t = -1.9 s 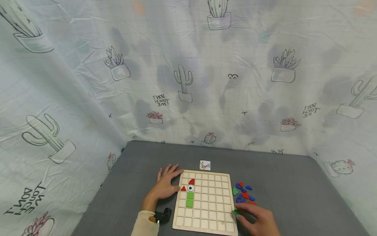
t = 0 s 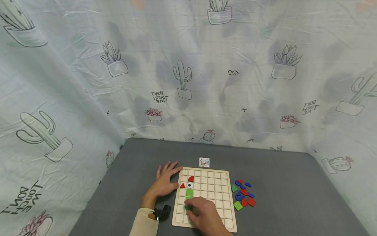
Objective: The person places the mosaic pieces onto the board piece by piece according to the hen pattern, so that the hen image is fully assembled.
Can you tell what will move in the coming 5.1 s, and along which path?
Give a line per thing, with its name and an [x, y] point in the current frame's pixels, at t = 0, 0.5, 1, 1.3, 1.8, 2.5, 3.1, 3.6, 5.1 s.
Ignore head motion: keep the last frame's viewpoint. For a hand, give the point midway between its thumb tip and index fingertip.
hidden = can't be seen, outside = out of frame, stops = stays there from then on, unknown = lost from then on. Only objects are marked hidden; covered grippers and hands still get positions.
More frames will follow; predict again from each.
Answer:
light green square tile: [238, 205] [238, 205] [238, 205] [238, 205] [238, 205] [238, 205] [238, 206] [240, 207] [213, 208]
right hand: [183, 210] [182, 210] [183, 210] [187, 211] [221, 209] [245, 214] [237, 210] [239, 209] [212, 210]

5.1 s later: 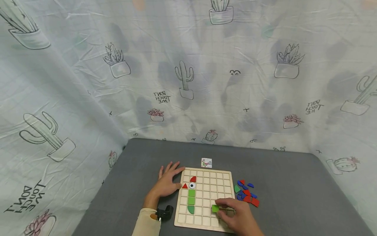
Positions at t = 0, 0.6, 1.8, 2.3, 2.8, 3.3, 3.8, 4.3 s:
light green square tile: [215, 208] [199, 211] stops
right hand: [214, 210] [198, 213] [221, 204] [235, 200] [240, 193] [236, 189] [235, 191] [235, 194]

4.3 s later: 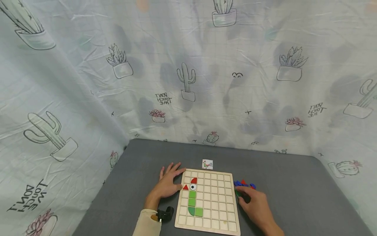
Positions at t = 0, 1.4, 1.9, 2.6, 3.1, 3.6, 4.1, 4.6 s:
dark green quarter-circle tile: [239, 193] [243, 209] [221, 209] [206, 211] stops
right hand: [236, 196] [240, 211] [216, 212] [203, 215] [202, 215] [200, 214] [211, 213] [246, 209]

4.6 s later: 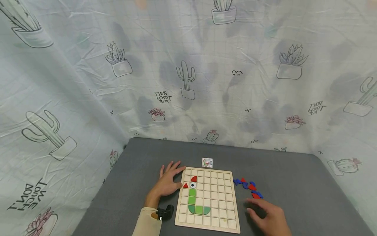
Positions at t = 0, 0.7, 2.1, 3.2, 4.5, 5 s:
red quarter-circle tile: [256, 195] [252, 195] [240, 195] [202, 198] stops
right hand: [246, 207] [253, 201] [237, 195] [200, 200] [196, 201] [196, 201]

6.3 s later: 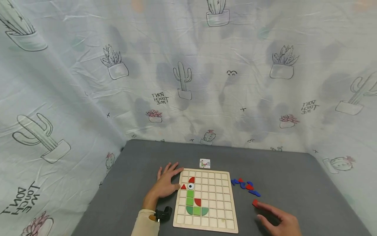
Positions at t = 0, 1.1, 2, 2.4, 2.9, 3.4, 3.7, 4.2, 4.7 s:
red square tile: [256, 203] [256, 203] [221, 198] [210, 200] [205, 201] stops
right hand: [255, 211] [255, 206] [219, 199] [207, 202] [202, 203] [202, 204] [202, 204] [215, 198] [244, 193]

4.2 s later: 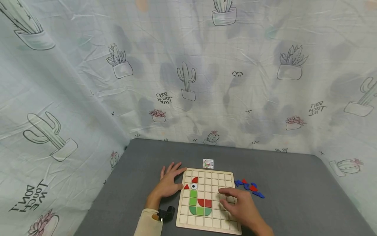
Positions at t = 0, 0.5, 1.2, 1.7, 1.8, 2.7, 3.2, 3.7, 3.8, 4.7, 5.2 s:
red quarter-circle tile: [253, 188] [253, 188] [253, 188] [252, 189] [251, 189] [251, 187] [260, 199] [254, 204] [251, 204] [222, 204] [214, 204]
right hand: [218, 198] [248, 195] [257, 193] [251, 189] [250, 189] [249, 189] [256, 199] [249, 206] [246, 206] [217, 206] [209, 207]

